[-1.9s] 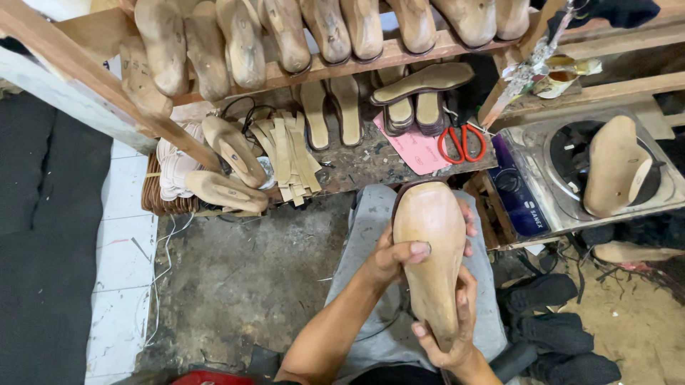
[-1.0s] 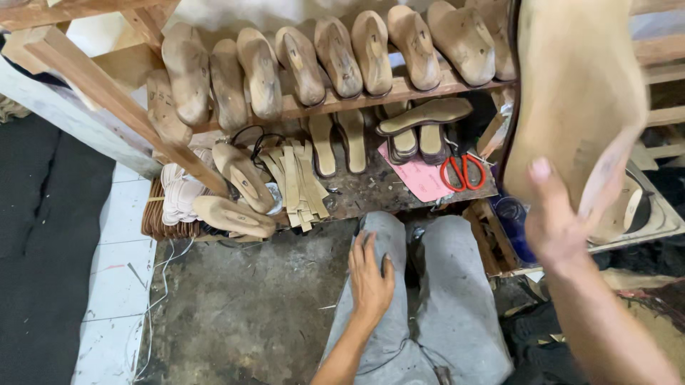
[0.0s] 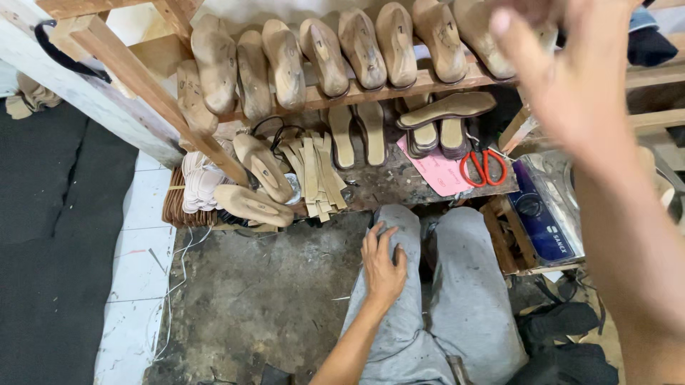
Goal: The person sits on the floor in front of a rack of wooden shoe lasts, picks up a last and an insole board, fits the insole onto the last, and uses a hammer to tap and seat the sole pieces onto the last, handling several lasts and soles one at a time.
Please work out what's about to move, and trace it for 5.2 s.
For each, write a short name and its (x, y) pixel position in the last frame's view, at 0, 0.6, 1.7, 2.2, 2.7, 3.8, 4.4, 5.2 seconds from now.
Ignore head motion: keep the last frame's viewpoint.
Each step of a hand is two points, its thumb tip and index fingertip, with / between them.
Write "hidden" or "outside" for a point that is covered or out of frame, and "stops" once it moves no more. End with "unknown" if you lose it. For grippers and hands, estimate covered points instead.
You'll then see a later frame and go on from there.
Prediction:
black-handled hammer: (460, 372) outside (430, 185) (440, 194) stops
brown insole with tan underside: hidden hidden hidden hidden hidden (431, 279) (401, 271) (408, 249)
left hand: (400, 248)/(394, 228) (405, 253)/(402, 232) (388, 254)/(384, 237) (404, 199)/(399, 176) (428, 131)/(421, 107) (431, 274)/(450, 260) (377, 235)/(416, 231) (382, 218)/(420, 214)
right hand: (491, 7)/outside (516, 371)/(527, 374) (429, 202)/(443, 196) (483, 228)/(482, 220) (480, 237)/(477, 229) (466, 242)/(464, 235) (476, 230)/(472, 221) (472, 240)/(469, 234)

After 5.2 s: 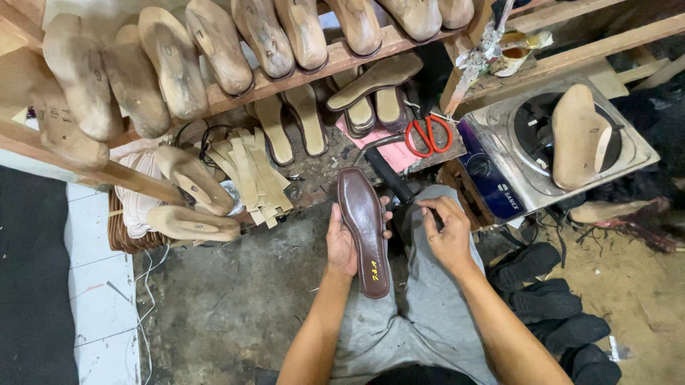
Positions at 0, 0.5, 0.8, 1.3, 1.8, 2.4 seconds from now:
right hand: (426, 210)/(423, 203) (426, 209)/(422, 203) (425, 210)/(421, 204) (426, 209)/(421, 204) (426, 187)/(424, 178) outside

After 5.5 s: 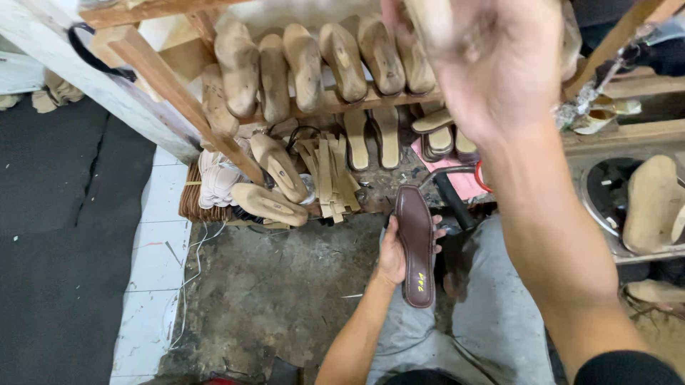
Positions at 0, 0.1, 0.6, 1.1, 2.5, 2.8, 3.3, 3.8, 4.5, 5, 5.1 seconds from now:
brown insole with tan underside: (415, 246) (417, 246) (446, 248) (460, 207) (480, 230) (469, 244) (468, 244) (462, 255) (477, 260) (472, 252) (470, 250)
wooden shoe last marked RDK: (444, 24) (508, 96) (473, 256) (465, 277) (491, 247) (479, 264) (470, 260) (472, 270) (480, 274) (475, 267) (472, 264)
left hand: (391, 216)/(428, 207) (393, 217)/(428, 207) (434, 227)/(475, 215) (467, 279)/(487, 242) (482, 259)/(503, 219) (502, 281)/(518, 249) (436, 244)/(422, 205) (431, 270)/(427, 235) (437, 274)/(434, 237) (437, 264)/(433, 227) (435, 260)/(431, 224)
right hand: (501, 52)/(471, 23) (516, 149)/(487, 101) (470, 313)/(500, 275) (450, 333)/(486, 297) (534, 293)/(558, 270) (519, 288)/(522, 263) (501, 292)/(463, 251) (474, 256)/(452, 243) (407, 201)/(407, 196) (403, 179)/(399, 170) (413, 178)/(406, 172)

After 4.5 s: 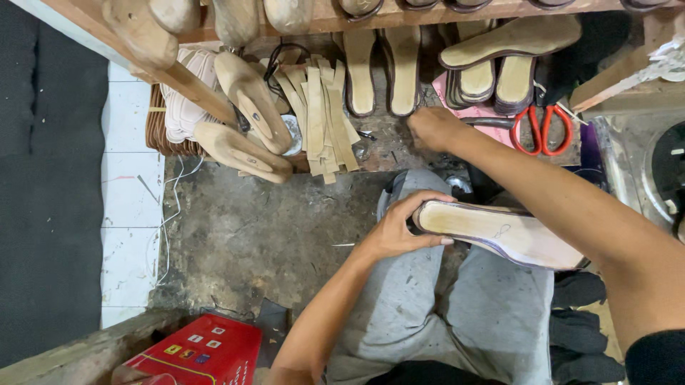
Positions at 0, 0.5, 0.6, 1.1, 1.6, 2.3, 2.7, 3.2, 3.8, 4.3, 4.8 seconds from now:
black-handled hammer: (479, 171) (479, 171) (479, 171) (479, 171) (479, 171) (479, 171) (479, 171) (507, 132) (507, 219) (500, 219) (511, 179)
brown insole with tan underside: (498, 232) (494, 223) (491, 220) (496, 212) (494, 215) (495, 220) (487, 220) (490, 218) (471, 208) stops
wooden shoe last marked RDK: (498, 249) (493, 241) (490, 237) (500, 230) (485, 234) (494, 237) (486, 238) (489, 236) (470, 227) (465, 228) (473, 229)
left hand: (445, 243)/(448, 200) (447, 232)/(449, 188) (445, 228)/(447, 184) (444, 224)/(444, 181) (443, 226)/(441, 185) (442, 231)/(439, 189) (440, 229)/(439, 188) (442, 226)/(441, 184) (440, 224)/(438, 182) stops
right hand: (416, 143)/(417, 137) (416, 119)/(413, 106) (432, 122)/(423, 112) (453, 214)/(452, 202) (448, 191)/(449, 183) (442, 200)/(444, 192) (452, 149)/(466, 135) (489, 151)/(499, 113) (488, 227)/(498, 206) (486, 226)/(495, 205) (495, 200)/(502, 187)

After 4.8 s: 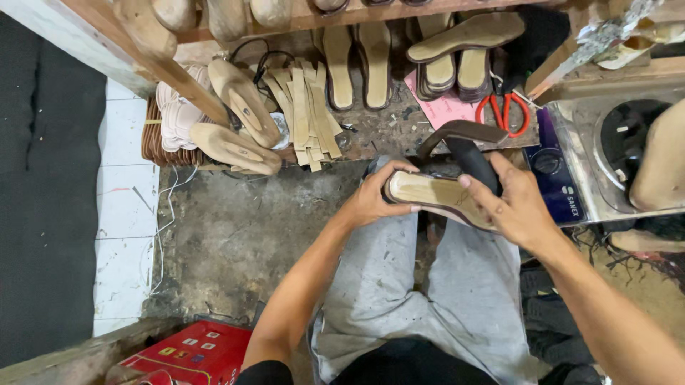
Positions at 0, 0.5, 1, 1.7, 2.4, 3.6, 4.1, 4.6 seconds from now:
black-handled hammer: (472, 158) (419, 130) (439, 126) stops
brown insole with tan underside: (444, 196) (457, 198) (378, 90) (406, 160) (450, 129) outside outside outside
wooden shoe last marked RDK: (447, 213) (461, 220) (415, 176) (427, 250) (461, 224) outside outside outside
left hand: (416, 210)/(414, 170) (445, 210)/(486, 192) (429, 216)/(426, 165) (425, 254)/(449, 176) (436, 213)/(414, 149) (416, 223)/(413, 188) outside outside
right hand: (464, 183)/(471, 172) (433, 146)/(423, 122) (468, 268)/(459, 191) (416, 299)/(461, 281) (439, 290)/(485, 260) (591, 160)/outside (613, 161)/outside (651, 192)/outside

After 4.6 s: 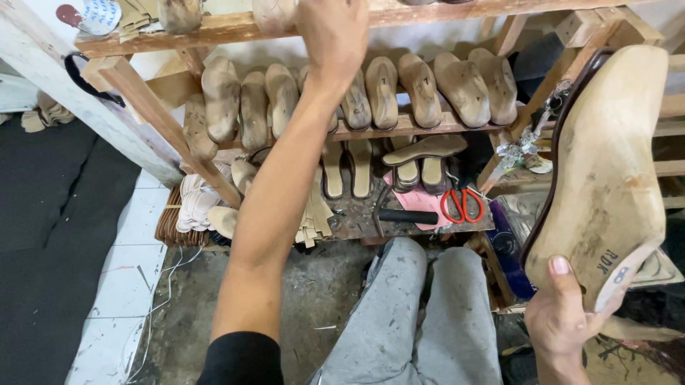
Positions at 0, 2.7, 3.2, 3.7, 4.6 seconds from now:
brown insole with tan underside: (552, 160) hidden hidden hidden (398, 5)
wooden shoe last marked RDK: (599, 176) hidden hidden outside outside
greyish wooden shoe last: (348, 6) outside stops

